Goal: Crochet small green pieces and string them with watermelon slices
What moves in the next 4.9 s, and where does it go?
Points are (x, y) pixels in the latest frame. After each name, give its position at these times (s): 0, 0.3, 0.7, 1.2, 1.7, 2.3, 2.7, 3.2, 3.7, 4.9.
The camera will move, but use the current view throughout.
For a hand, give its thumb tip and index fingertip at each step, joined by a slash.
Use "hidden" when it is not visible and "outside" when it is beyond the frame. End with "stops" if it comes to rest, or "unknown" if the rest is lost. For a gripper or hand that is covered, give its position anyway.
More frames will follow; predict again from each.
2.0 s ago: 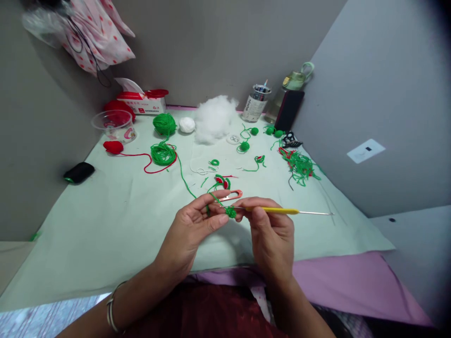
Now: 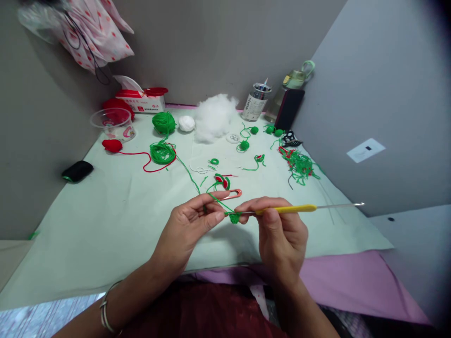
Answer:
yellow-handled crochet hook: (288, 209) (289, 213) (282, 269) (272, 246) (254, 261) (279, 218) (256, 253) (277, 215) (247, 254) (275, 202)
small green crochet piece: (234, 217) (233, 218) (230, 219) (229, 213) (227, 211) (231, 211) (227, 209) (229, 211) (229, 208) (235, 215)
right hand: (266, 208)/(251, 209) (263, 211)/(249, 210) (242, 236)/(230, 226) (239, 224)/(231, 215) (234, 230)/(224, 218) (250, 211)/(238, 209) (235, 222)/(226, 213) (250, 208)/(240, 205) (234, 220)/(224, 213) (261, 201)/(249, 201)

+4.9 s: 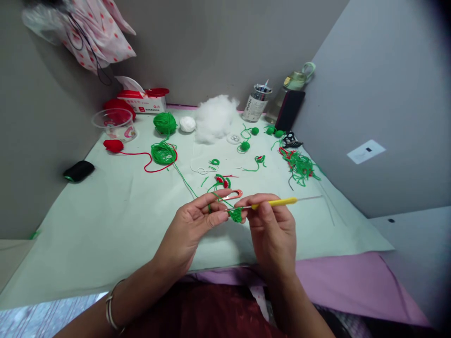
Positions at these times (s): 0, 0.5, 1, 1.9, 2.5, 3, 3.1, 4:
yellow-handled crochet hook: (276, 203) (284, 204) (291, 217) (290, 222) (290, 226) (287, 226) (285, 227) (277, 219)
right hand: (261, 202)/(250, 202) (267, 204)/(252, 206) (264, 212)/(250, 210) (264, 216)/(249, 210) (260, 218)/(247, 214) (256, 217)/(244, 214) (255, 217)/(244, 212) (250, 210)/(243, 208)

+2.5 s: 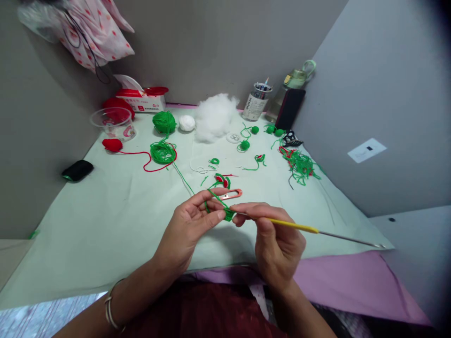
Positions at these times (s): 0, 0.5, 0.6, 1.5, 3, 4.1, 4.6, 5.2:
yellow-handled crochet hook: (290, 225) (287, 226) (286, 226) (278, 218) (281, 227) (285, 224) (287, 229) (290, 234)
right hand: (260, 217)/(247, 214) (256, 216)/(244, 213) (255, 216)/(244, 212) (250, 210)/(243, 207) (252, 215)/(244, 210) (258, 215)/(248, 213) (257, 218)/(249, 215) (261, 219)/(253, 214)

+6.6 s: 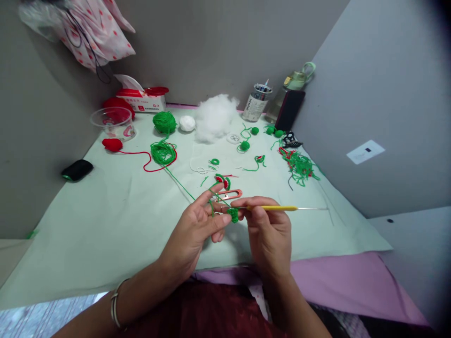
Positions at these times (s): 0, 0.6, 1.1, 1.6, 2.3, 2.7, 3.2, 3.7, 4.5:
yellow-handled crochet hook: (276, 208) (289, 216) (286, 224) (276, 226) (270, 210) (269, 202) (270, 204) (273, 214) (273, 224)
left hand: (237, 213)/(226, 185) (231, 217)/(221, 182) (234, 215)/(223, 183) (237, 215)/(229, 188) (232, 206)/(226, 183) (228, 206)/(226, 185) (216, 200)/(219, 184) (231, 210)/(232, 188) (233, 212)/(224, 182)
right hand: (253, 205)/(245, 204) (261, 212)/(248, 209) (252, 216)/(243, 212) (245, 214)/(238, 209) (248, 206)/(242, 204) (258, 202)/(252, 203) (256, 202)/(249, 202) (250, 208)/(244, 209) (244, 210)/(238, 208)

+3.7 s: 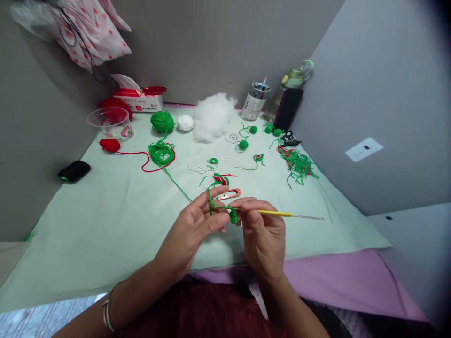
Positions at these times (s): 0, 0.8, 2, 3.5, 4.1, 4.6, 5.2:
yellow-handled crochet hook: (271, 213) (271, 223) (265, 203) (220, 157) (206, 142) (184, 135) (175, 136)
small green crochet piece: (233, 216) (232, 213) (229, 213) (209, 184) (200, 168) (187, 156) (182, 158)
left hand: (230, 210)/(230, 188) (232, 212)/(222, 182) (229, 211)/(223, 186) (207, 185)/(212, 166) (202, 167)/(202, 160) (188, 152)/(184, 155) (185, 152)/(183, 156)
right hand: (248, 208)/(242, 209) (243, 210)/(237, 208) (253, 201)/(245, 202) (212, 158)/(209, 170) (198, 146)/(198, 154) (188, 169)/(191, 177) (200, 149)/(201, 156)

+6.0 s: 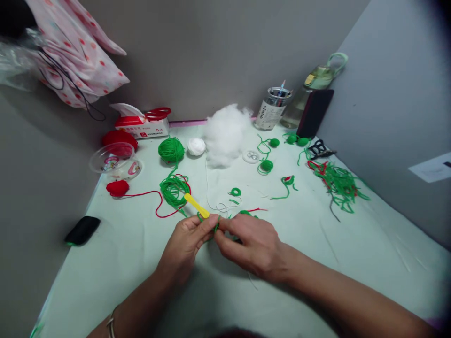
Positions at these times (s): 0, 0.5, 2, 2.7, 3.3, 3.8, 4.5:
yellow-handled crochet hook: (197, 206) (190, 199) (192, 204) (190, 205) (188, 207) (184, 218) (181, 218)
left hand: (221, 216)/(224, 223) (220, 218)/(215, 217) (221, 217)/(218, 217) (219, 217)/(216, 218) (221, 221)/(219, 220) (224, 220)/(226, 220) (221, 221)/(218, 220)
right hand: (221, 239)/(210, 240) (221, 224)/(218, 228) (222, 221)/(221, 223) (224, 221)/(221, 223) (225, 213)/(225, 205) (226, 241)/(205, 242) (224, 218)/(219, 220)

